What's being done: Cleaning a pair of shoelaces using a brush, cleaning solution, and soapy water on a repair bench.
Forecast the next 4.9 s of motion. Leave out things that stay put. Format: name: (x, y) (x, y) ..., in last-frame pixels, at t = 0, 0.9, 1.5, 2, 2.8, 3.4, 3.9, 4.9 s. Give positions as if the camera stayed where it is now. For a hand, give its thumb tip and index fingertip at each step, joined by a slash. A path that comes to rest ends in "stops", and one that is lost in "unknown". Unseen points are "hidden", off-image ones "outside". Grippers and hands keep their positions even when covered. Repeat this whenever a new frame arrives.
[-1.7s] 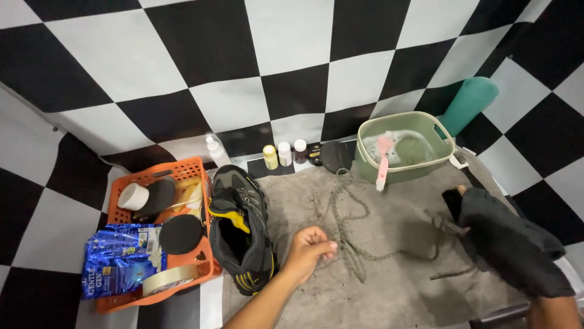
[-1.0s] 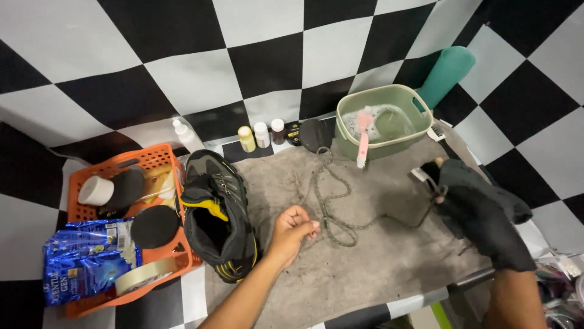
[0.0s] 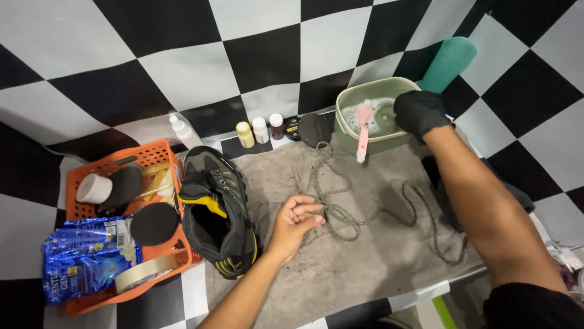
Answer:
grey-green shoelace: (342, 212) (326, 195) (325, 195) (324, 198) (325, 198) (326, 200) (324, 196) (339, 213)
clear-handled toothbrush: (420, 203) (337, 211) (335, 208) (335, 215) (333, 217) (333, 217) (337, 210) hidden
left hand: (321, 218)/(312, 202) (314, 214)/(304, 196) (315, 215)/(305, 194) (315, 217)/(306, 192) (313, 218)/(305, 192) (310, 219)/(304, 191) (310, 219)/(302, 190) (312, 214)/(311, 196)
right hand: (409, 117)/(409, 107) (349, 217)/(345, 205) (343, 212)/(349, 215) (344, 212)/(342, 209) (345, 215)/(342, 209) (344, 215)/(343, 210) (346, 213)/(345, 208) (409, 117)/(409, 127)

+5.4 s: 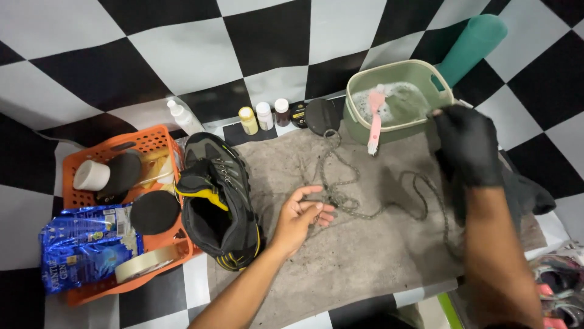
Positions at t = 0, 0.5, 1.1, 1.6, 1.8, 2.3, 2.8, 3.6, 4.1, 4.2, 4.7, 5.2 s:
grey-green shoelace: (347, 208) (333, 190) stops
left hand: (321, 203)/(322, 190) (317, 201)/(317, 182) (316, 204)/(313, 182) (317, 204)/(313, 182) (316, 205)/(313, 182) (316, 204)/(314, 182) (316, 206)/(313, 183) (316, 205)/(311, 180) (316, 205)/(312, 180) (314, 204)/(311, 180) (316, 204)/(310, 179) (317, 199)/(316, 187)
right hand: (434, 119)/(429, 125) (356, 218)/(350, 205) (356, 218)/(352, 206) (358, 215)/(355, 205) (357, 215)/(355, 205) (356, 218)/(352, 208) (359, 213)/(356, 205) (357, 215)/(354, 205) (357, 215)/(353, 207) (358, 214)/(355, 206) (355, 216)/(352, 206) (352, 224)/(349, 212)

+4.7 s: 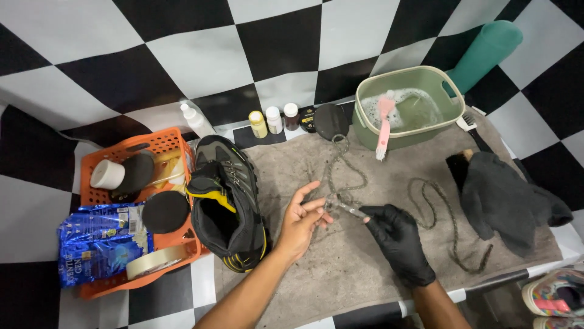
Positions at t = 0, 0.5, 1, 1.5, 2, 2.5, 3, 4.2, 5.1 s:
grey-green shoelace: (342, 192) (342, 195) (329, 168) (357, 170) (332, 213) (332, 204) (338, 205) (337, 189) (335, 203)
clear-handled toothbrush: (353, 211) (349, 218) (323, 216) (319, 218) (308, 213) (305, 219) (310, 224) (319, 228) (317, 224)
white spray bottle: (196, 122) (196, 122) (196, 122) (196, 122) (198, 98) (349, 194) (361, 229) (342, 218) (348, 188)
left hand: (323, 208)/(318, 183) (325, 203)/(324, 191) (317, 194)/(326, 197) (312, 190)/(320, 190) (309, 190)/(313, 194) (309, 205)/(313, 206) (315, 209)/(323, 213) (329, 221)/(334, 228) (324, 217)/(332, 222)
right hand: (363, 221)/(359, 211) (359, 229)/(356, 217) (320, 206)/(317, 197) (186, 135)/(211, 127) (183, 113)/(205, 106) (331, 217)/(327, 172) (338, 240)/(340, 224) (331, 229)/(330, 194) (337, 198)/(340, 157)

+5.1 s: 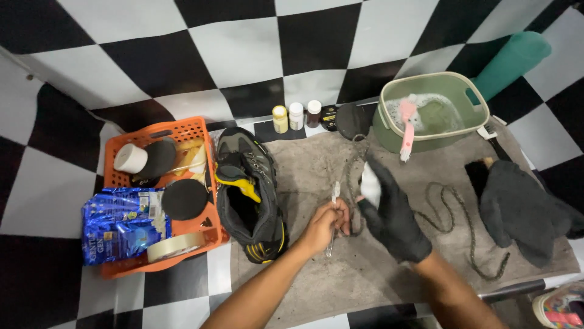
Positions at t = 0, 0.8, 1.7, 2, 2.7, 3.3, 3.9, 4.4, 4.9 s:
grey-green shoelace: (351, 201) (379, 178) (370, 210) (376, 216) (368, 210) (370, 210) (358, 189) stops
clear-handled toothbrush: (333, 220) (323, 209) (434, 180) (451, 112) (472, 139) (421, 197) (364, 205) (365, 205) (364, 213)
white spray bottle: (370, 186) (257, 120) stops
left hand: (341, 214)/(348, 220) (321, 195)/(326, 203) (342, 214)/(345, 201) (346, 233)/(364, 218) (340, 218)/(334, 216) (342, 211)/(338, 212) (334, 197)/(328, 185) (339, 207)/(328, 184) (343, 215)/(337, 180)
right hand: (359, 194)/(365, 153) (301, 168)/(306, 164) (425, 189)/(427, 164) (465, 111)/(471, 114) (490, 150)/(475, 148) (448, 212)/(436, 202) (381, 211)/(376, 203) (381, 211)/(374, 202) (382, 216)/(378, 206)

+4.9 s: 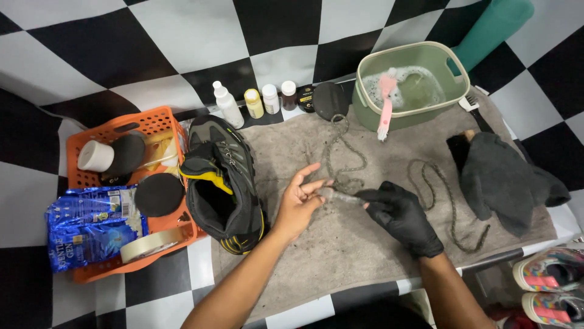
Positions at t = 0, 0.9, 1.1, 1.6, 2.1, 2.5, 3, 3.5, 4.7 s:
grey-green shoelace: (342, 177) (341, 175) (341, 172) (341, 176) (342, 174) (342, 173) (343, 176) (345, 171) (347, 189)
clear-handled toothbrush: (347, 197) (349, 193) (352, 190) (347, 197) (350, 191) (352, 190) (346, 197) (350, 184) (313, 143)
left hand: (325, 201)/(318, 165) (321, 194)/(314, 162) (320, 192)/(312, 163) (321, 192)/(311, 162) (320, 191)/(309, 162) (320, 191)/(309, 161) (321, 191)/(309, 162) (321, 191)/(308, 161) (296, 142)/(268, 120)
right hand: (364, 200)/(361, 190) (360, 202)/(359, 191) (360, 200)/(361, 191) (360, 205)/(358, 194) (360, 198)/(362, 189) (362, 195)/(365, 188) (356, 203)/(359, 193) (359, 193)/(361, 186) (321, 145)/(320, 152)

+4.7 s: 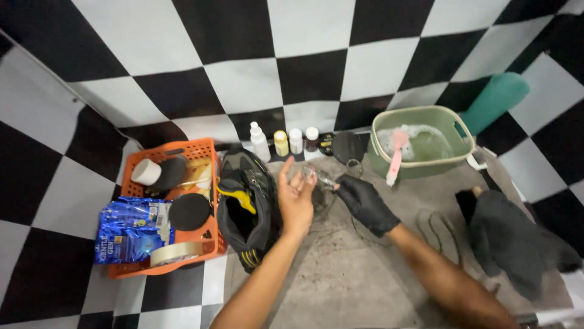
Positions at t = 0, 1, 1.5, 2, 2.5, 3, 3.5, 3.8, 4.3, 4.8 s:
grey-green shoelace: (354, 227) (356, 232) (355, 229) (330, 197) (354, 215) (357, 236) (358, 241) (358, 241) (363, 241) (351, 223)
clear-handled toothbrush: (327, 182) (333, 194) (327, 191) (324, 197) (355, 199) (358, 208) (366, 214) (366, 215) (363, 222) (344, 208)
black, grey and yellow hiking shoe: (247, 207) (247, 207) (247, 207) (247, 207) (247, 207) (265, 201) (285, 169) (289, 173) stops
left hand: (313, 180)/(291, 158) (307, 196)/(289, 181) (308, 194)/(292, 180) (306, 189)/(305, 183) (318, 197)/(313, 194) (343, 205)/(344, 199) (347, 212)/(352, 208) (348, 214)/(353, 208) (345, 206)/(348, 203) (327, 195)/(329, 192)
right hand: (334, 184)/(332, 190) (341, 198)/(340, 197) (342, 195)/(340, 195) (313, 197)/(321, 188) (232, 225)/(255, 182) (258, 171)/(269, 166) (293, 137)/(268, 134) (291, 139)/(278, 140) (300, 146)/(290, 131) (355, 218)/(350, 195)

